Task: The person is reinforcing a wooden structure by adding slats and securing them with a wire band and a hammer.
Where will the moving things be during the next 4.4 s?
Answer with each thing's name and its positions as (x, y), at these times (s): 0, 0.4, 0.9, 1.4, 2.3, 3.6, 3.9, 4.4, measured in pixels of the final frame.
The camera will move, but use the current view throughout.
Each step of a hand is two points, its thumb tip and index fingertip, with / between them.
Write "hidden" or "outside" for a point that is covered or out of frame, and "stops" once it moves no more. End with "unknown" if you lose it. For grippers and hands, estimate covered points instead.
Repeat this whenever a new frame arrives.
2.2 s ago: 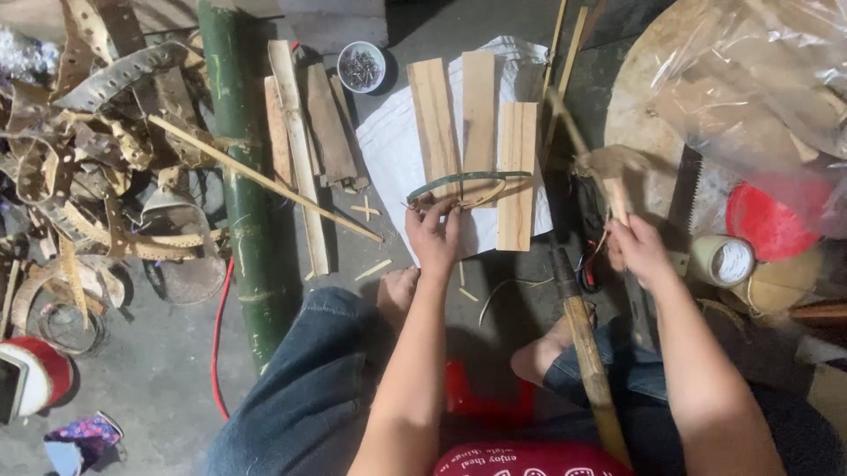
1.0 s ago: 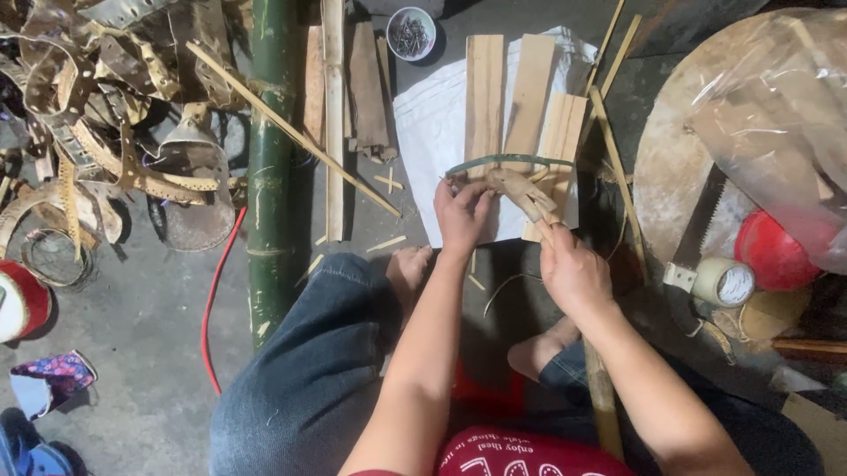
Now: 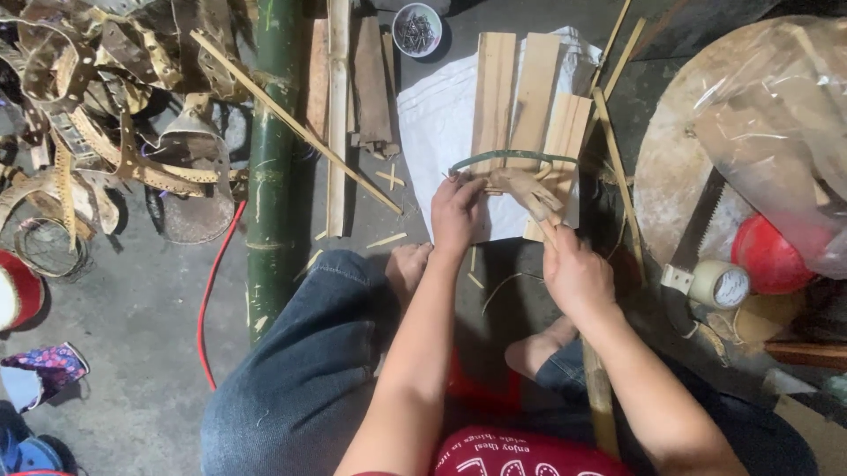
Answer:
claw hammer with wooden handle: (536, 206) (536, 212) (537, 207) (546, 211) (540, 208) (606, 228) stops
green bamboo hoop band: (508, 169) (508, 169) (508, 169) (507, 170) (507, 168) (509, 161) (498, 150) (505, 151)
left hand: (480, 189)/(486, 183) (482, 188)/(486, 184) (481, 190)/(484, 182) (480, 189)/(485, 182) (480, 187)/(483, 181) (478, 179)/(447, 156) (476, 171)/(457, 154) (481, 175)/(467, 153)
right hand: (546, 245)/(559, 234) (541, 247)/(551, 243) (538, 239)/(548, 234) (541, 241)/(554, 238) (545, 237)/(561, 240) (603, 252)/(620, 246) (624, 229)/(624, 226) (534, 165)/(543, 148)

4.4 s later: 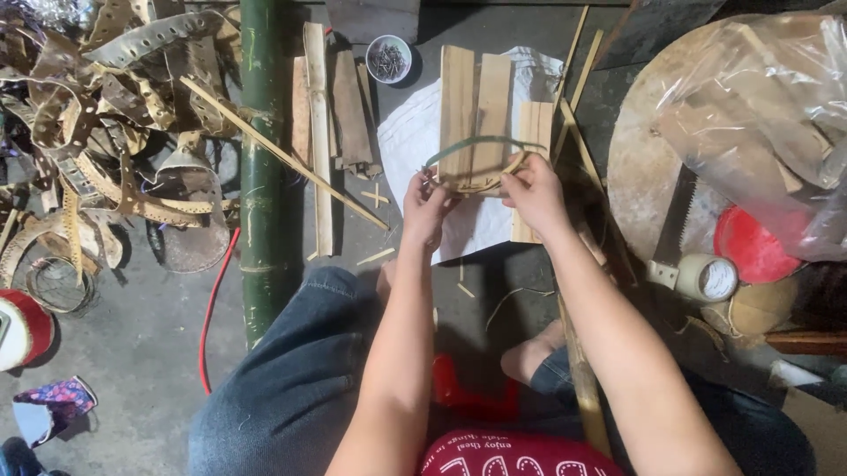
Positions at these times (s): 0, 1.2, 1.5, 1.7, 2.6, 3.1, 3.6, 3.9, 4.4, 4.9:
claw hammer with wooden handle: (589, 238) (589, 238) (589, 238) (589, 238) (589, 238) (584, 226) (595, 224) (627, 222) (521, 212) (515, 213)
green bamboo hoop band: (476, 164) (485, 188) stops
left hand: (456, 188)/(442, 169) (484, 211)/(482, 199) (455, 202)/(431, 197) (443, 196)/(436, 193) (490, 199)/(485, 201) stops
right hand: (505, 175)/(513, 159) (511, 191)/(512, 190) (511, 195)/(512, 191) (511, 195)/(511, 192) (512, 194)/(515, 184) (585, 241)/(594, 232) (599, 240)/(602, 235) (621, 240)/(623, 234) (523, 230)/(538, 230) (516, 232)/(533, 235)

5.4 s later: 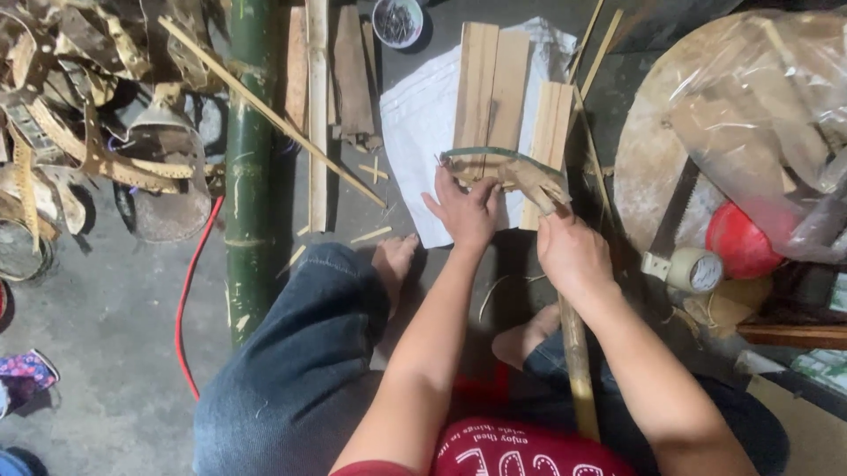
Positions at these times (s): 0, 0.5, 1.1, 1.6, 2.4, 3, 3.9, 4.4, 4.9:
claw hammer with wooden handle: (544, 198) (529, 199) (537, 200) (533, 200) (541, 192) (530, 197) (631, 207) (615, 204) (617, 211)
green bamboo hoop band: (496, 167) (496, 169) (497, 168) (497, 166) (497, 161) (499, 159) (497, 160) (495, 165) (489, 147)
left hand: (495, 187)/(492, 185) (493, 193)/(491, 182) (491, 192)/(493, 182) (492, 193)/(493, 183) (492, 197)/(496, 183) (490, 196)/(493, 185) (488, 193)/(487, 185) (458, 180)/(447, 171) (469, 160)/(457, 148)
right hand: (538, 219)/(550, 229) (526, 220)/(544, 225) (534, 223)/(552, 217) (529, 217)/(545, 224) (533, 208)/(550, 223) (527, 212)/(545, 217) (629, 227)/(638, 230) (607, 210)/(621, 198) (513, 186)/(524, 159)

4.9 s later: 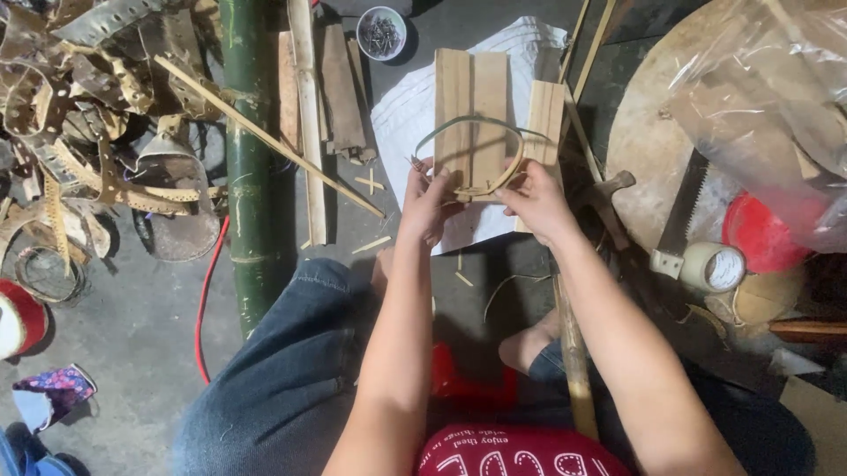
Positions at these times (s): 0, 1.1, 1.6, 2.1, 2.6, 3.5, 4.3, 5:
green bamboo hoop band: (470, 156) (477, 156) (476, 160) (474, 164) (480, 169) (487, 174) stops
wooden slat with dark grain stripe: (453, 122) (452, 124) (450, 123) (447, 112) (447, 117) (453, 117) (451, 112) (451, 101)
left hand: (449, 171)/(439, 158) (462, 196)/(455, 179) (470, 198)/(449, 170) (463, 190)/(427, 154) (464, 192)/(441, 169) (431, 156)/(437, 141) (461, 202)/(448, 155) (474, 174)/(489, 135)
right hand: (497, 193)/(508, 165) (497, 198)/(511, 166) (486, 200)/(491, 175) (498, 176)/(505, 166) (504, 177)/(504, 174) (503, 182)/(503, 183) (519, 187)/(524, 183) (522, 192)/(528, 190)

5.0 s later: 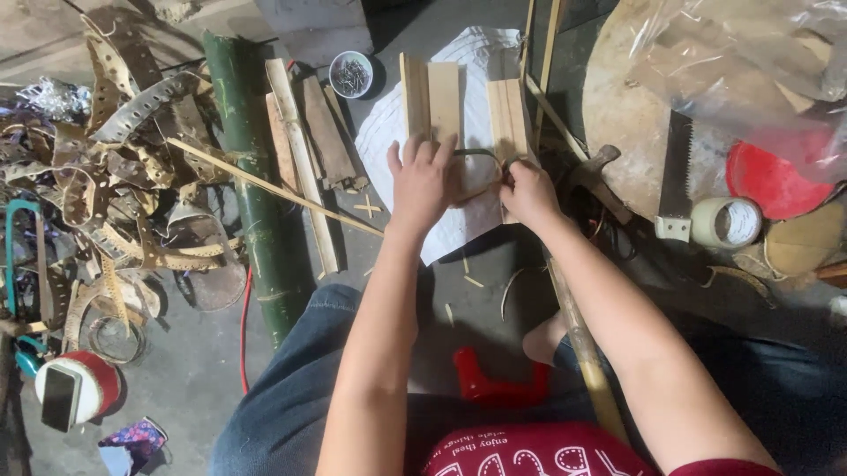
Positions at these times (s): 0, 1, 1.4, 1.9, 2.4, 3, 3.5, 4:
pale striped wooden slat: (511, 148) (506, 149) (501, 146) (477, 149) (479, 139) stops
left hand: (449, 177)/(452, 138) (451, 165)/(446, 159) (450, 165)/(449, 162) (455, 160)/(453, 162) (456, 165)/(451, 163) (458, 165)/(454, 159) (462, 162)/(456, 158) (473, 230)/(470, 230)
right hand: (503, 184)/(509, 182) (519, 184)/(522, 167) (507, 155)/(519, 150) (474, 158)/(485, 154) (479, 149)/(492, 142) (490, 143)/(499, 134) (491, 188)/(494, 158) (495, 181)/(499, 173)

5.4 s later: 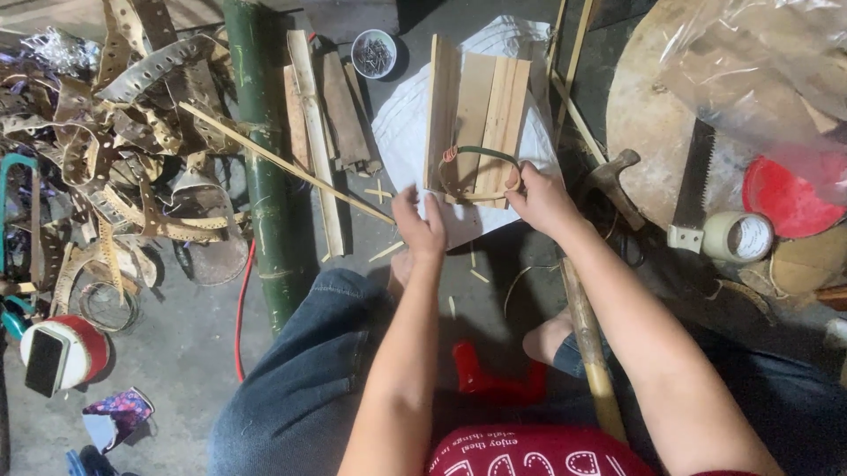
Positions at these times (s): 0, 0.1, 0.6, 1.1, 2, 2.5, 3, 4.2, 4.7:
green bamboo hoop band: (479, 173) (478, 173) (477, 173) (466, 173) (458, 180) (460, 180) (462, 179) (470, 178) (473, 178)
left hand: (430, 193)/(417, 187) (425, 179)/(411, 165) (433, 188)/(421, 159) (429, 192)/(416, 162) (423, 199)/(409, 175) (425, 203)/(407, 169) (429, 200)/(411, 165) (470, 211)/(475, 197) (470, 210)/(476, 199)
right hand: (508, 190)/(513, 184) (507, 191)/(512, 184) (507, 197)/(512, 186) (506, 201)/(511, 180) (505, 188)/(516, 146) (501, 186)/(515, 147) (490, 188)/(505, 161) (496, 187)/(508, 186) (499, 190)/(508, 183)

